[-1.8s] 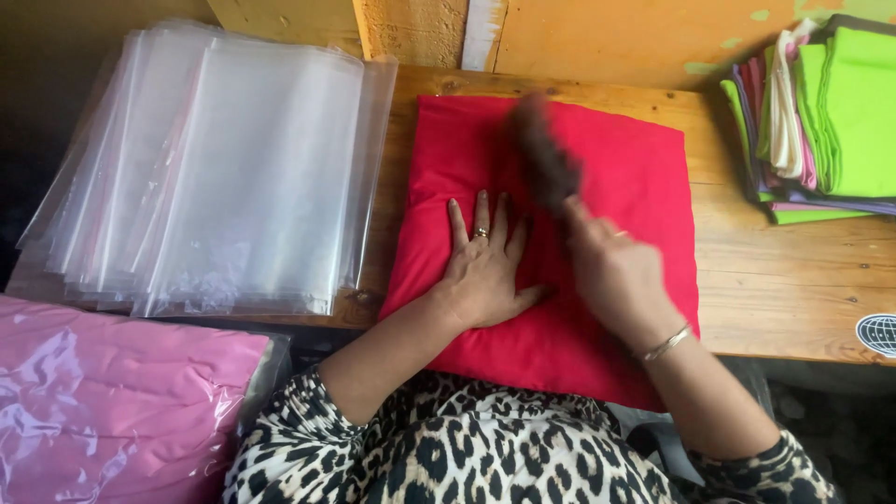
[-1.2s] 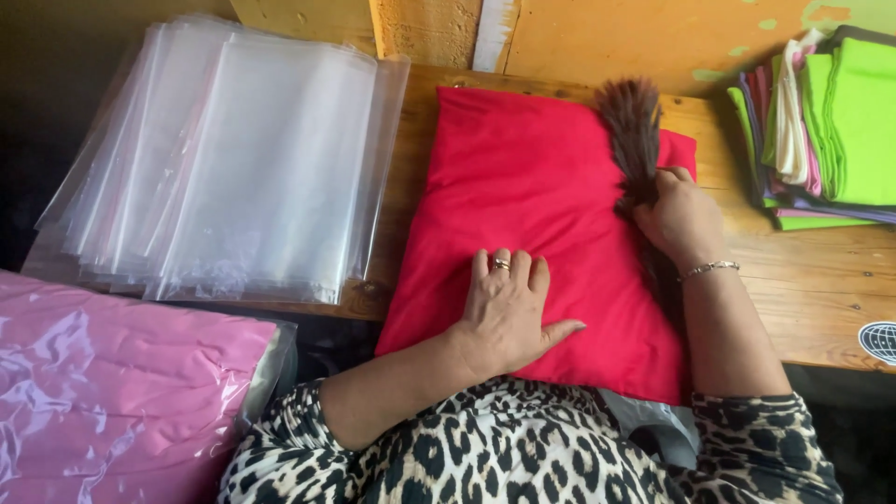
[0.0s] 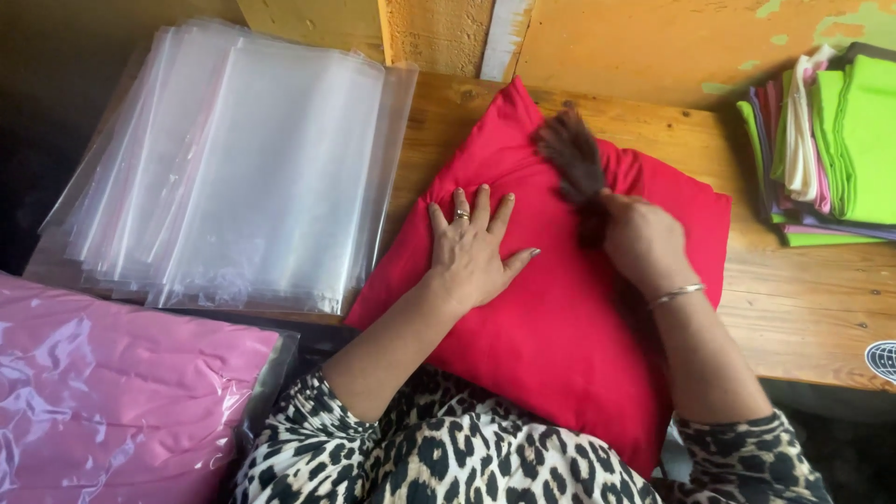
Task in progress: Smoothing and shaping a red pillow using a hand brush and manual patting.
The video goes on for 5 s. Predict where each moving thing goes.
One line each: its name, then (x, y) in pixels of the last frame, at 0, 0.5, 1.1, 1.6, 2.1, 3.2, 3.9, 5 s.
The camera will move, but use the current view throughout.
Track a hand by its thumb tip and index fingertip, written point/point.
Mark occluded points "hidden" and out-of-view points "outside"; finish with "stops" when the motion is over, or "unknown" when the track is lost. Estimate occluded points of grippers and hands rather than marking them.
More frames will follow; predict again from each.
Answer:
red pillow: (549, 269) (552, 262) (548, 261) (539, 221) (545, 218) (561, 259) (571, 279) (558, 237)
dark brown feather hand brush: (609, 224) (547, 255) (701, 238) (693, 241) (619, 238) (661, 208) (632, 228) (613, 119)
left hand: (532, 253)/(509, 198) (531, 256)/(518, 206) (543, 247)/(514, 189) (524, 203)/(487, 160) (517, 217)/(494, 174) (543, 230)/(525, 176) (543, 243)/(525, 184) (523, 266)/(497, 268)
right hand: (613, 218)/(608, 204) (569, 268)/(556, 232) (696, 249)/(705, 216) (692, 236)/(700, 220) (626, 257)/(624, 222) (657, 217)/(664, 184) (633, 237)/(634, 225) (605, 138)/(621, 113)

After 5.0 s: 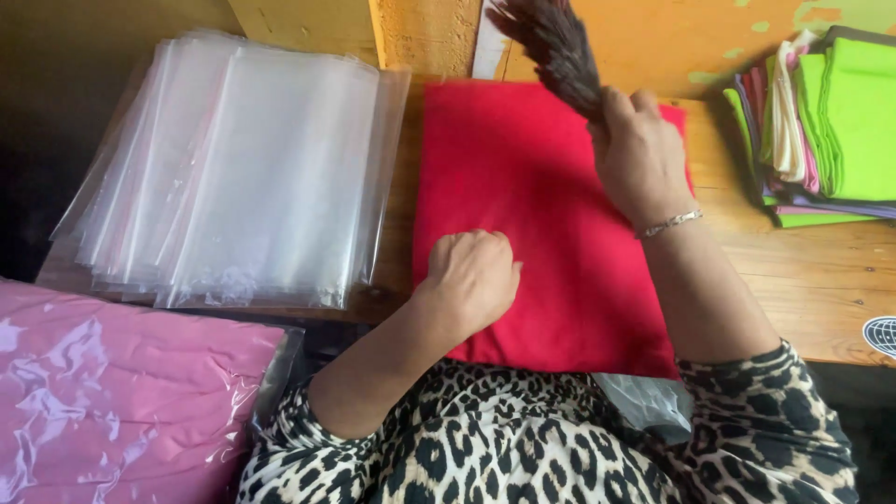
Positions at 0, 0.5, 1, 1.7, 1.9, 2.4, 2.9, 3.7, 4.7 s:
dark brown feather hand brush: (602, 112) (660, 201) (542, 243) (541, 255) (609, 227) (589, 205) (664, 198) (687, 228) (683, 218)
left hand: (520, 257)/(496, 261) (547, 233)/(515, 182) (537, 235)/(512, 184) (534, 235)/(513, 187) (539, 236)/(518, 183) (540, 240)/(515, 189) (542, 237)/(519, 185) (543, 241)/(521, 186) (545, 218)/(505, 160)
right hand: (595, 131)/(609, 106) (659, 195)/(664, 190) (563, 259)/(560, 220) (563, 264)/(559, 229) (613, 236)/(614, 228) (588, 210)/(589, 185) (663, 183)/(671, 192) (682, 223)/(691, 223) (675, 225)/(685, 214)

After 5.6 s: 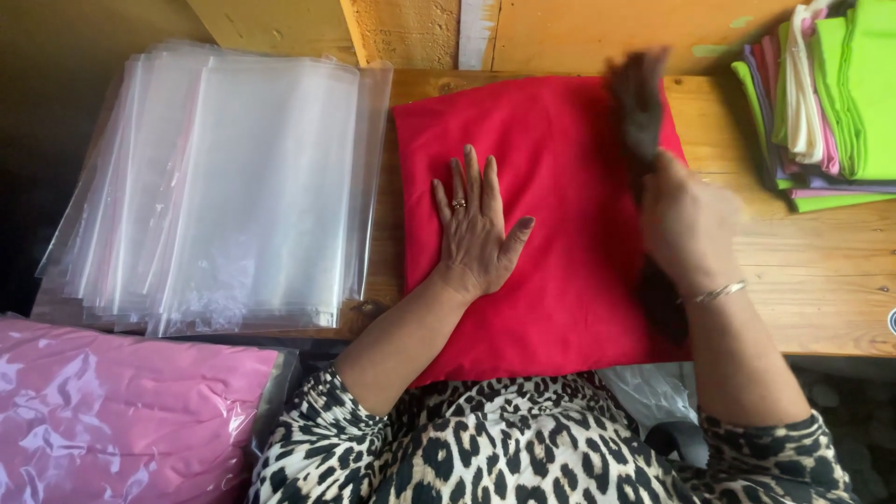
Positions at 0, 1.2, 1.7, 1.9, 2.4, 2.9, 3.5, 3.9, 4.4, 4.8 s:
red pillow: (549, 224) (549, 224) (549, 224) (549, 224) (549, 224) (549, 224) (549, 224) (548, 232) (534, 232) (524, 206)
dark brown feather hand brush: (651, 185) (673, 217) (543, 279) (631, 236) (528, 229) (673, 171) (724, 207) stops
left hand: (532, 220)/(490, 158) (522, 222)/(488, 157) (517, 221)/(471, 155) (520, 222)/(478, 157) (509, 227)/(463, 154) (528, 221)/(493, 162) (579, 286)/(570, 221) (526, 268)/(500, 211) (621, 184)/(533, 152) (572, 129)/(561, 127)
right hand: (647, 190)/(657, 177) (678, 217)/(679, 217) (546, 293)/(536, 266) (638, 245)/(635, 222) (544, 229)/(540, 218) (686, 162)/(683, 163) (587, 258)/(609, 201) (653, 256)/(707, 217) (623, 265)/(629, 227) (642, 274)/(680, 203)

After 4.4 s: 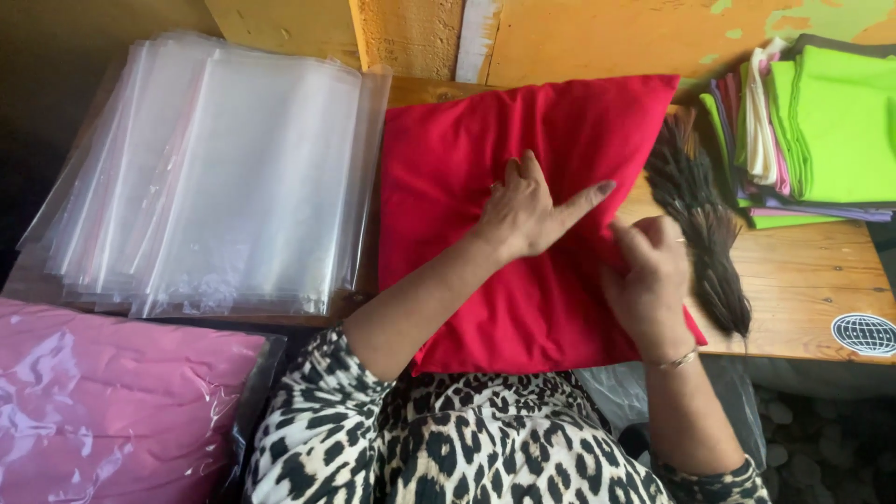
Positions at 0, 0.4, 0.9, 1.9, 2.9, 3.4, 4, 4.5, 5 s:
red pillow: (525, 231) (516, 207) (533, 145) (550, 226) (571, 214) (571, 214) (557, 224) (577, 208) (573, 201)
dark brown feather hand brush: (700, 224) (700, 224) (700, 224) (526, 266) (528, 190) (547, 201) (610, 221) (645, 204) (675, 204)
left hand: (608, 187)/(525, 158) (563, 137)/(552, 136) (491, 218)/(506, 216) (547, 280)/(535, 223) (566, 263)/(529, 167) (546, 249)/(520, 192) (540, 222)/(512, 163) (531, 195)/(503, 147) (525, 184)/(502, 144)
right hand: (604, 268)/(611, 232) (622, 277)/(657, 212) (647, 278)/(652, 238) (559, 287)/(541, 251) (549, 227)/(537, 204) (571, 228)/(563, 204) (631, 257)/(631, 222) (646, 233)/(648, 212) (679, 235)/(679, 224)

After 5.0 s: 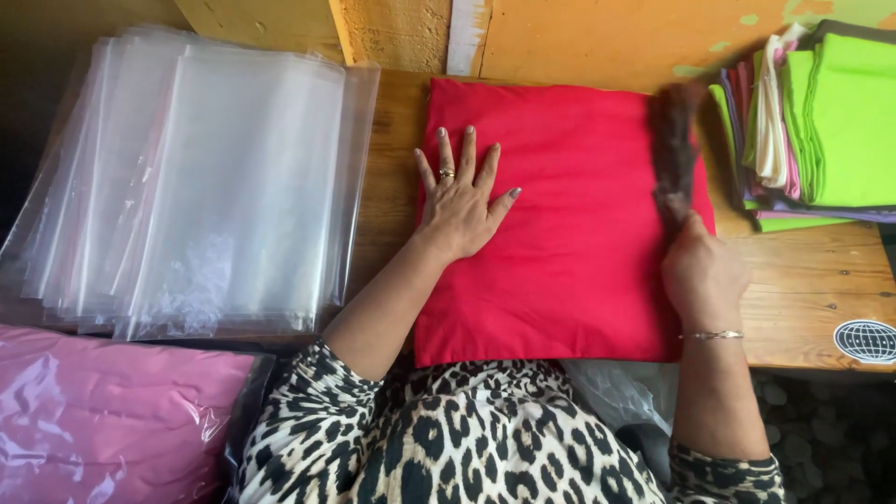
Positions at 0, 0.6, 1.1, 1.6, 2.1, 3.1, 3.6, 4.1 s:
dark brown feather hand brush: (676, 210) (705, 238) (653, 231) (604, 219) (538, 220) (701, 232) (651, 129) (664, 185)
left hand: (518, 189)/(494, 143) (517, 186)/(476, 130) (522, 190)/(481, 131) (522, 208)/(500, 152) (498, 211)/(489, 183) (533, 218)/(512, 185) (509, 199)/(490, 171) (468, 186)/(462, 149)
right hand: (680, 238)/(681, 225) (698, 266)/(705, 248) (661, 256)/(660, 230) (621, 243)/(617, 218) (566, 237)/(554, 205) (667, 250)/(706, 256) (635, 161)/(655, 142) (675, 211)/(675, 196)

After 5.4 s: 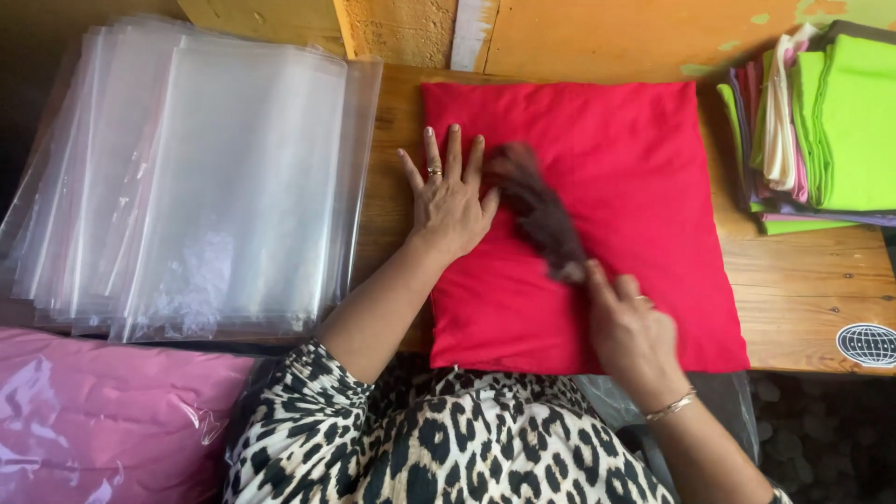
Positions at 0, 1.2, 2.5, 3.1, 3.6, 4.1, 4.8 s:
red pillow: (577, 227) (568, 226) (558, 233) (552, 236) (555, 234) stops
dark brown feather hand brush: (577, 273) (715, 195) (722, 196) (599, 137) (554, 196) (605, 210) (606, 233)
left hand: (506, 192)/(481, 136) (573, 308)/(567, 235) (552, 271)/(536, 215) (570, 283)/(571, 225) (568, 281)/(569, 232) (569, 220)/(536, 153) (543, 226)/(516, 170)
right hand: (611, 305)/(598, 264) (712, 222)/(717, 198) (717, 217)/(723, 195) (608, 141)/(601, 133) (586, 215)/(569, 192) (622, 244)/(615, 211) (622, 269)/(618, 225)

